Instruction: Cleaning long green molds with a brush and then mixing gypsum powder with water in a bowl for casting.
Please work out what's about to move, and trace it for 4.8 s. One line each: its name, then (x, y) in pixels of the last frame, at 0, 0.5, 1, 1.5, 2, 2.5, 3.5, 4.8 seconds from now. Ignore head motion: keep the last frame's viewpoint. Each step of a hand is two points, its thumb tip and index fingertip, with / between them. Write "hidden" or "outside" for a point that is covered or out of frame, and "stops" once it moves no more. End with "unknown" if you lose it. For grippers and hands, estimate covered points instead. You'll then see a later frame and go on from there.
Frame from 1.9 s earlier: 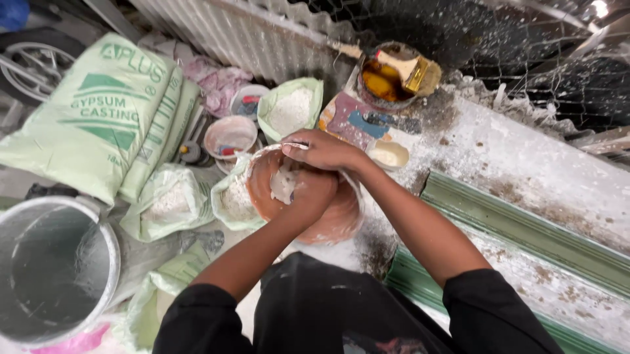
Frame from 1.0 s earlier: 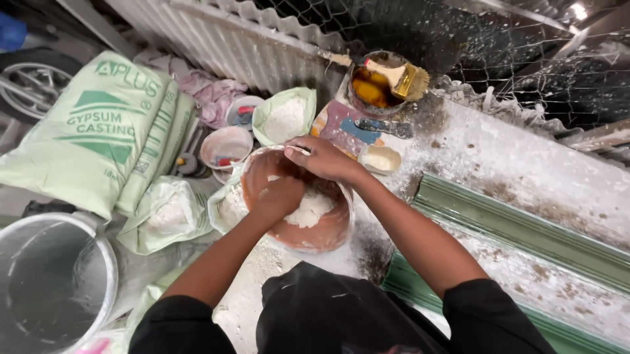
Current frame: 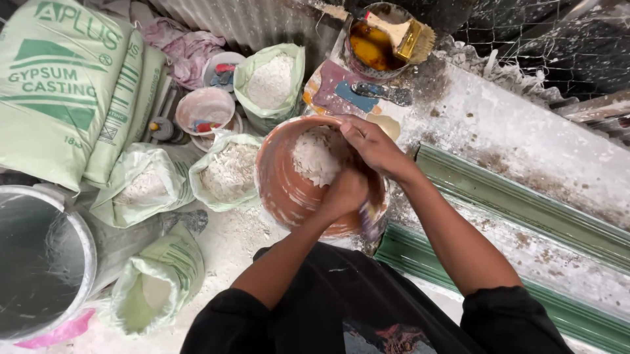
orange plastic bucket: (321, 177) (311, 180) (304, 186) (299, 188) (297, 180) (305, 178) (299, 190) (363, 180)
scraper with purple and yellow handle: (367, 216) (338, 208) (330, 218) (320, 229) (309, 242) (286, 253) hidden hidden
left hand: (359, 179)/(355, 185) (348, 180)/(345, 183) (327, 181)/(325, 175) (331, 183)/(329, 178) (339, 194)/(328, 198) (336, 209)/(334, 212) (287, 222)/(285, 217) (290, 173)/(308, 168)
right hand: (345, 128)/(331, 124) (327, 134)/(308, 125) (291, 135)/(283, 127) (275, 145)/(268, 139) (284, 134)/(277, 128) (300, 121)/(294, 121) (284, 138)/(277, 132) (412, 148)/(399, 155)

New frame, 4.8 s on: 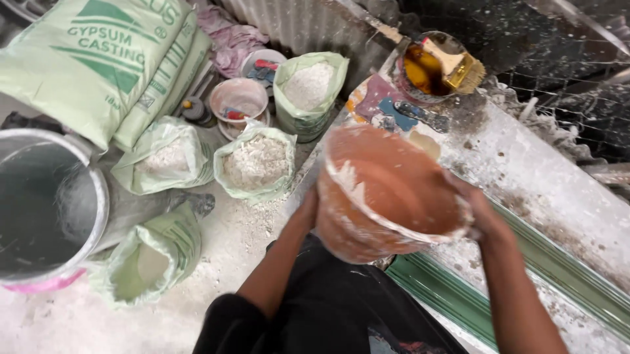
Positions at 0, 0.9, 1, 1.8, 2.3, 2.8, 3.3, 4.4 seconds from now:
orange plastic bucket: (389, 195) (289, 148) (306, 99) (343, 4) (335, 99) (377, 177) (436, 237) (369, 200)
scraper with purple and yellow handle: hidden (388, 160) (388, 160) (388, 160) (388, 160) (387, 147) (386, 140) (380, 116)
wide wooden paintbrush: (453, 66) (453, 66) (453, 66) (453, 66) (453, 66) (453, 66) (453, 66) (444, 41)
left hand: (318, 174)/(335, 174) (237, 160)/(264, 158) (253, 116)/(282, 118) (423, 27)/outside (255, 83)/(273, 81) (311, 138)/(324, 140) (392, 165)/(373, 165) (445, 39)/(436, 41)
right hand: (447, 173)/(429, 178) (354, 117)/(336, 124) (364, 89)/(345, 86) (401, 48)/(386, 32) (403, 77)/(411, 56) (436, 189)/(436, 159) (484, 266)/(473, 257) (424, 205)/(422, 185)

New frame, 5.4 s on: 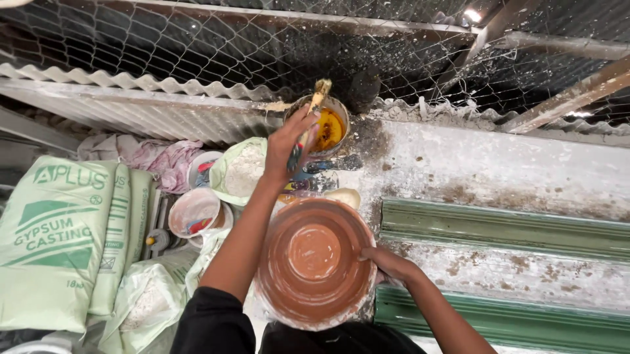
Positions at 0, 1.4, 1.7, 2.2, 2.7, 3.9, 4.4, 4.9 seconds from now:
orange plastic bucket: (315, 264) (283, 276) (268, 272) (267, 268) (267, 266) (271, 258) (278, 261) (271, 256)
wide wooden paintbrush: (309, 123) (303, 286) (278, 310) (274, 304) (270, 298) (264, 313) (282, 272) (264, 276)
left hand: (316, 129)/(316, 115) (322, 277)/(310, 273) (275, 292)/(260, 283) (293, 249)/(282, 239) (284, 283)/(279, 279) (284, 304)/(277, 292) (286, 271)/(285, 260) (271, 265)/(268, 253)
right hand: (363, 258)/(354, 261) (338, 292)/(324, 256) (323, 293)/(319, 260) (319, 301)/(311, 255) (318, 298)/(317, 258) (317, 298)/(323, 258) (322, 290)/(320, 235) (316, 298)/(325, 255)

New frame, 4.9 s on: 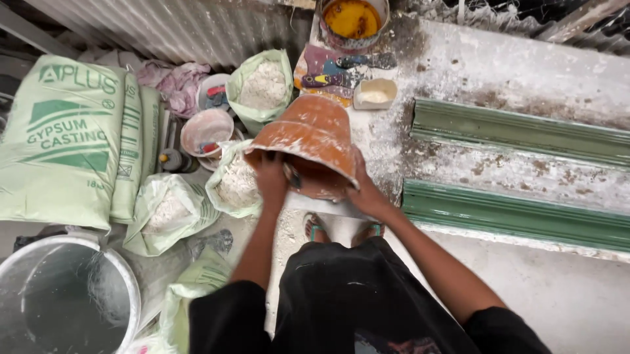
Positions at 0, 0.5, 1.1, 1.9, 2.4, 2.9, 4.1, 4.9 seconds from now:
orange plastic bucket: (306, 146) (306, 140) (311, 138) (324, 158) (316, 173) (303, 167) hidden outside
wide wooden paintbrush: (291, 175) (317, 189) (304, 161) (308, 138) (322, 176) (329, 177) (356, 13) hidden
left hand: (295, 170)/(292, 160) (325, 184)/(316, 174) (305, 156)/(298, 146) (317, 145)/(311, 145) (323, 159)/(323, 157) (316, 172)/(311, 170) (356, 17)/(356, 16) outside/(629, 311)
right hand: (348, 187)/(360, 146) (346, 186)/(354, 143) (356, 177)/(365, 133) (358, 134)/(353, 96) (323, 133)/(305, 122) (312, 124)/(302, 113) unknown

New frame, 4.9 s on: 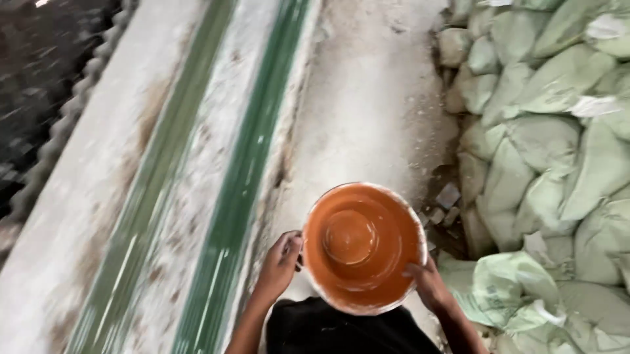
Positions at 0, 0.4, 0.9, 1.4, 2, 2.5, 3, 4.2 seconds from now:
orange plastic bucket: (363, 248) (380, 127) outside outside outside outside outside outside
left hand: (297, 241)/(303, 238) (338, 105)/(333, 114) outside outside outside outside outside outside
right hand: (407, 269)/(402, 252) (414, 161)/(413, 150) (437, 29)/(438, 29) outside outside outside outside outside

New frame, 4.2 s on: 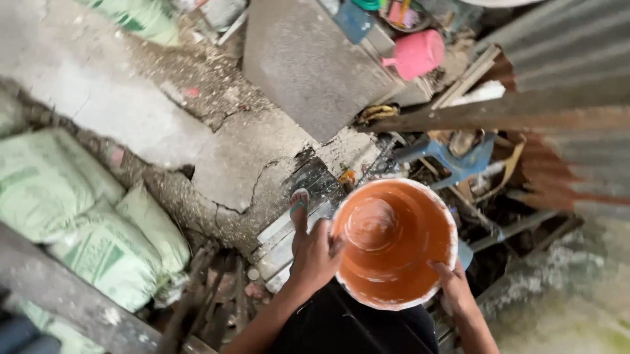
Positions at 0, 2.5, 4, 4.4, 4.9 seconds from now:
orange plastic bucket: (394, 244) (298, 146) stops
pink plastic water dipper: (417, 54) hidden (362, 144) (363, 143) (368, 145)
right hand: (433, 262)/(431, 247) (378, 161)/(379, 155) (375, 157)/(380, 154) stops

